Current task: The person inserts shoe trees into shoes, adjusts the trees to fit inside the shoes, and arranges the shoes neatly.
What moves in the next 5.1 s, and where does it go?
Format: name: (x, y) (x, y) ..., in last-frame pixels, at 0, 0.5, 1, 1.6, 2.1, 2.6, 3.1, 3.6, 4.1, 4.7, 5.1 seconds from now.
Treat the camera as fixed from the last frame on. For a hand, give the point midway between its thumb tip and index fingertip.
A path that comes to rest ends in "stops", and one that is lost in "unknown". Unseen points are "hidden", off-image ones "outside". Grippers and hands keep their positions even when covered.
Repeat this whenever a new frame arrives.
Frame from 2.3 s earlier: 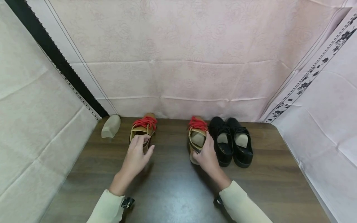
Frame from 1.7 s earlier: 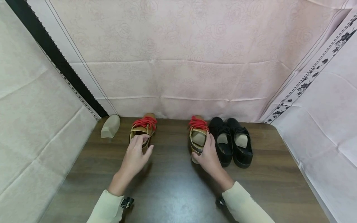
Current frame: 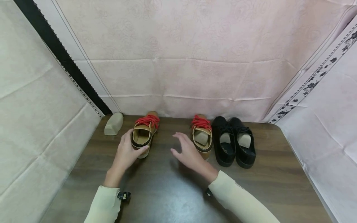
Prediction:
tan shoe with red laces: (145, 133) (146, 133) (156, 135) (169, 135) (175, 138) (177, 142) (178, 145) stops
left hand: (139, 137) (140, 138) (152, 142) (165, 144) (172, 147) (174, 153) (175, 156) (164, 149) (150, 140) (138, 134) (130, 129)
right hand: (171, 142) (180, 141) (192, 139) (206, 145) (207, 149) (205, 150) (201, 150) (191, 146) (185, 144) stops

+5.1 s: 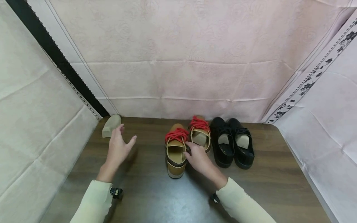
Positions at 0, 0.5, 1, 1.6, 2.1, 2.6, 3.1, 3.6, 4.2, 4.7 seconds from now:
beige shoe tree: (112, 125) (112, 125) (112, 124) (112, 125) (112, 126) (114, 126) (117, 129) (123, 130) (132, 135) (142, 141)
left hand: (128, 131) (117, 124) (108, 125) (106, 129) (107, 130) (108, 132) (111, 135) (116, 136) (122, 141) (131, 147)

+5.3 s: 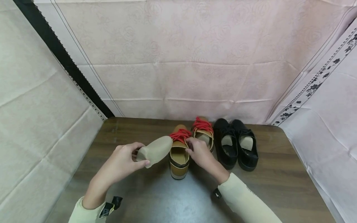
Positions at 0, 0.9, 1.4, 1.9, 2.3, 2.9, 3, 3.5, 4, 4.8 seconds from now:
beige shoe tree: (156, 151) (169, 159) (176, 158) (179, 156) (179, 156) (180, 154) stops
left hand: (147, 155) (163, 162) (171, 161) (178, 159) (179, 155) (179, 152) stops

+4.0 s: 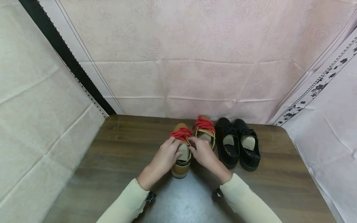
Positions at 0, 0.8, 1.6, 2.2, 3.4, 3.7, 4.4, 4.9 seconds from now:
left hand: (182, 148) (181, 149) (179, 145) (179, 143) (177, 141) (178, 143) (173, 147) (163, 145)
right hand: (187, 143) (186, 143) (186, 144) (186, 144) (186, 143) (186, 144) (186, 147) (181, 152)

